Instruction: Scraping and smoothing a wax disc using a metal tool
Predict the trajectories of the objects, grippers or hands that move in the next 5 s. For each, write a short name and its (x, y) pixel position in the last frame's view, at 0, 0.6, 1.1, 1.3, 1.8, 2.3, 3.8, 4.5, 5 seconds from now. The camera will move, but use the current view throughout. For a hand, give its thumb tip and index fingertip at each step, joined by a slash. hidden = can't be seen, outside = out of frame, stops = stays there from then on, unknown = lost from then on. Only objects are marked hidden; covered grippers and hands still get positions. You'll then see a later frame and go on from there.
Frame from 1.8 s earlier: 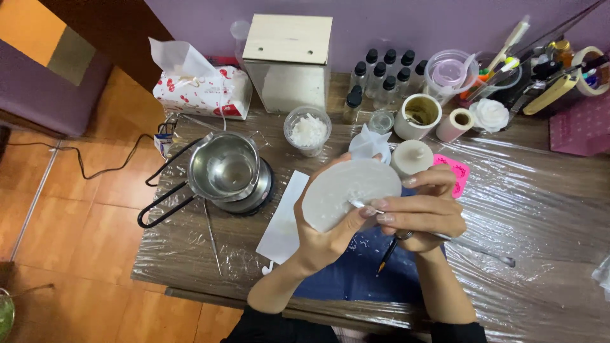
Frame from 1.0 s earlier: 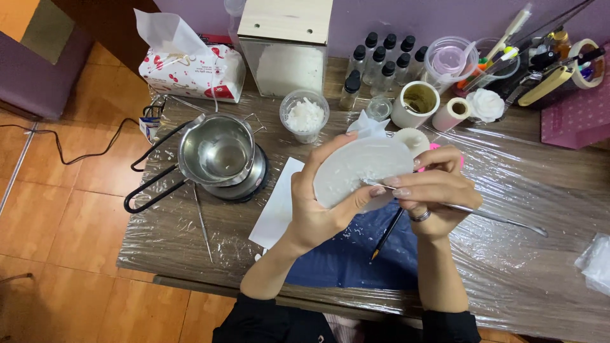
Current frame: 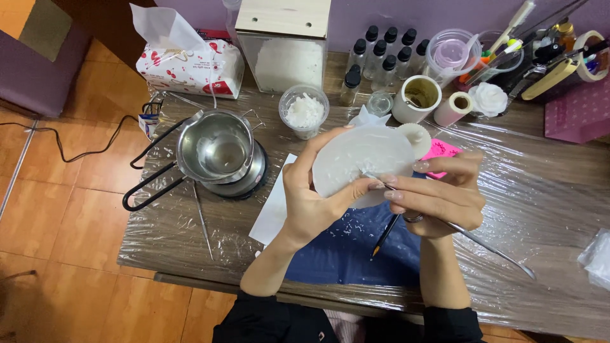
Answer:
white wax disc: (362, 166) (363, 177) (362, 197) (362, 189) (370, 171) (368, 170) (363, 172) (353, 169) (361, 172)
long metal sculpting tool: (449, 224) (470, 204) (488, 192) (498, 201) (489, 199) (491, 200) (495, 213) (479, 228) (483, 234)
left hand: (373, 177)/(344, 129) (370, 189)/(365, 137) (367, 191)/(378, 161) (357, 173)/(368, 144) (355, 165)/(352, 144) (364, 177)/(355, 133) (349, 169)/(339, 135) (346, 168)/(330, 140) (351, 180)/(348, 151)
right hand: (394, 205)/(387, 199) (403, 208)/(396, 197) (418, 199)/(409, 192) (431, 200)/(420, 198) (431, 204)/(414, 193) (431, 195)/(415, 189) (437, 195)/(431, 187) (425, 209)/(406, 207) (419, 216)/(408, 211)

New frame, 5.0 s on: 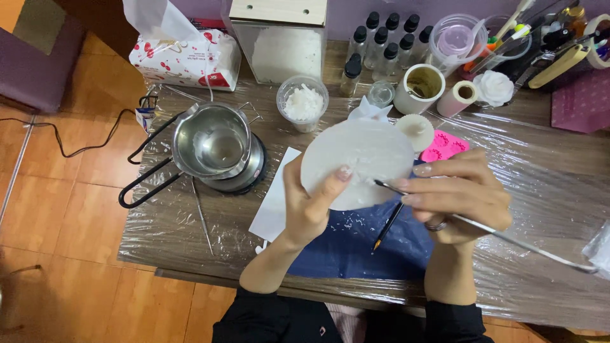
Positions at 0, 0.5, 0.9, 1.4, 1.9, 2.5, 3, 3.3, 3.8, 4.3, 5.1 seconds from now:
white wax disc: (357, 164) (354, 188) (349, 202) (353, 213) (352, 211) (350, 212) (353, 220) (354, 219) (356, 208) (359, 211) (356, 189)
long metal sculpting tool: (484, 228) (499, 230) (490, 239) (492, 223) (487, 231) (484, 236) (481, 240) (480, 237) (481, 219) (477, 209) (479, 225)
left hand: (347, 173)/(345, 143) (322, 193)/(366, 137) (317, 214)/(368, 157) (318, 217)/(379, 170) (317, 213)/(381, 170) (316, 215)/(384, 170) (320, 213)/(398, 188) (326, 209)/(400, 190) (333, 212)/(393, 172) (336, 212)/(395, 177) (324, 188)/(377, 146)
right hand: (417, 210)/(406, 204) (443, 223)/(433, 219) (431, 230)/(426, 226) (435, 225)/(432, 223) (442, 235)/(430, 239) (426, 234)/(406, 236) (421, 243)/(401, 241) (424, 244)/(414, 240) (419, 226)/(414, 221) (414, 223)/(410, 221) (419, 213)/(416, 209)

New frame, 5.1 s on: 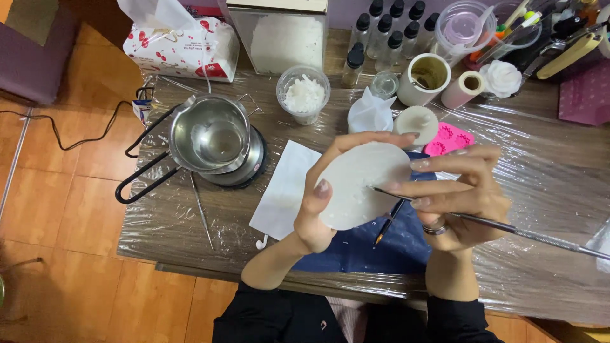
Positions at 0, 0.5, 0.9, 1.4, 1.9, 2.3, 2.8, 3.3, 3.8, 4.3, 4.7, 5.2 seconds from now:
white wax disc: (363, 185) (365, 201) (365, 200) (339, 179) (348, 190) (351, 195) (349, 197) (346, 193) (338, 192) (330, 189) stops
long metal sculpting tool: (492, 223) (490, 222) (484, 222) (486, 229) (469, 260) (465, 264) (482, 245) (465, 272) (451, 274) (429, 274) (435, 277) (443, 279)
left hand: (328, 185)/(385, 139) (333, 195)/(399, 164) (332, 195)/(399, 164) (301, 188)/(342, 130) (310, 196)/(371, 144) (318, 201)/(381, 151) (306, 201)/(371, 153) (308, 202)/(369, 151) (298, 204)/(352, 150) (289, 205)/(328, 148) (288, 204)/(326, 147) (290, 209)/(326, 149)
right hand: (428, 209)/(425, 205) (430, 221)/(424, 220) (426, 228)/(414, 221) (458, 243)/(424, 229) (406, 240)/(390, 232) (411, 241)/(401, 235) (434, 249)/(419, 245) (407, 247)/(394, 241) (391, 247)/(382, 229) (375, 243)/(370, 232) (378, 242)/(376, 231) (382, 240)/(373, 226)

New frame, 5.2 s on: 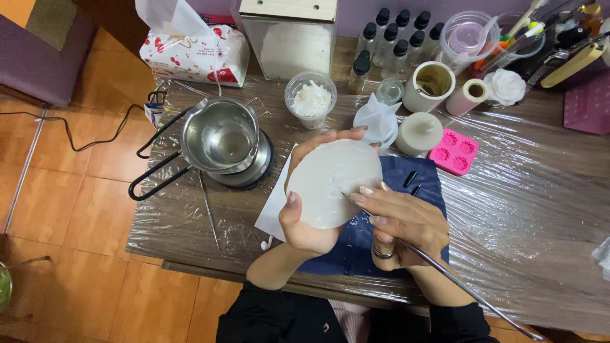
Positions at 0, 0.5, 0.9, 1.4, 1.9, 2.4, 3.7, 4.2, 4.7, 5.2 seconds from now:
white wax disc: (335, 183) (338, 181) (352, 183) (352, 190) (336, 183) (325, 188) (331, 188) (328, 187) (317, 189) (323, 195)
long metal sculpting tool: (442, 270) (457, 264) (454, 264) (467, 271) (440, 262) (440, 259) (439, 260) (423, 267) (417, 264) (406, 258)
left hand: (297, 197)/(332, 143) (298, 199)/(339, 138) (286, 193)/(375, 141) (300, 194)/(380, 143) (287, 189)/(355, 142) (279, 211)/(320, 154) (274, 191)/(336, 145) (271, 199)/(320, 147) (268, 211)/(305, 152) (273, 228)/(299, 164)
right hand: (384, 232)/(375, 219) (397, 234)/(391, 220) (395, 235)/(392, 225) (407, 241)/(402, 227) (390, 238)/(385, 225) (378, 233)/(373, 229) (394, 239)/(380, 230) (377, 244)/(372, 233) (371, 238)/(364, 232) (368, 240)/(375, 236)

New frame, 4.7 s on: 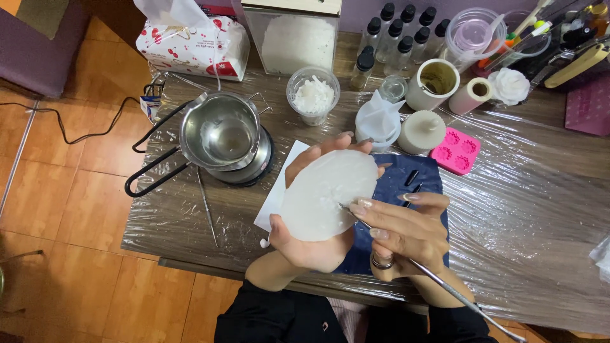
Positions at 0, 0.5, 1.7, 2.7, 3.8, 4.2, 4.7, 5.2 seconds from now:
white wax disc: (328, 195) (335, 203) (324, 184) (324, 202) (342, 196) (328, 197) (321, 207) (317, 205)
long metal sculpting tool: (432, 275) (419, 268) (453, 255) (428, 268) (463, 269) (437, 263) (434, 255) (425, 255)
left hand: (276, 218)/(315, 157) (281, 236)/(309, 170) (269, 206)/(312, 134) (275, 226)/(314, 164) (286, 223)/(331, 152) (274, 216)/(315, 162) (273, 240)/(302, 179) (267, 238)/(292, 176)
right hand: (383, 247)/(375, 240) (379, 248)/(386, 244) (402, 230)/(393, 224) (383, 247)/(376, 243) (407, 240)/(396, 232) (391, 241)/(385, 236) (387, 240)/(364, 232) (383, 239)/(366, 239)

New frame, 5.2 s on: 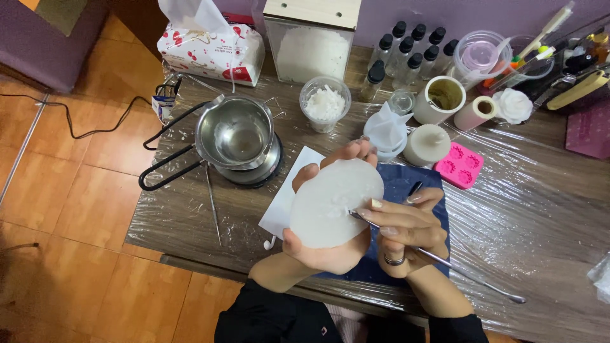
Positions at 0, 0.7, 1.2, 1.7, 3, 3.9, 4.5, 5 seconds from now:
white wax disc: (336, 203) (342, 202) (348, 206) (355, 205) (362, 201) (363, 201) (362, 206) (352, 205)
long metal sculpting tool: (436, 258) (440, 273) (449, 274) (457, 274) (483, 272) (477, 275) (467, 282) (410, 290)
left hand: (287, 232)/(315, 174) (287, 215)/(329, 164) (295, 220)/(346, 167) (307, 219)/(353, 167) (309, 204)/(374, 160) (312, 205)/(378, 160) (311, 213)/(375, 170) (301, 227)/(341, 174)
right hand: (396, 241)/(377, 241) (396, 249)/(383, 249) (402, 258)/(387, 251) (411, 250)/(398, 251) (425, 255)/(404, 244) (416, 252)/(399, 241) (411, 256)/(399, 247) (376, 266)/(369, 243)

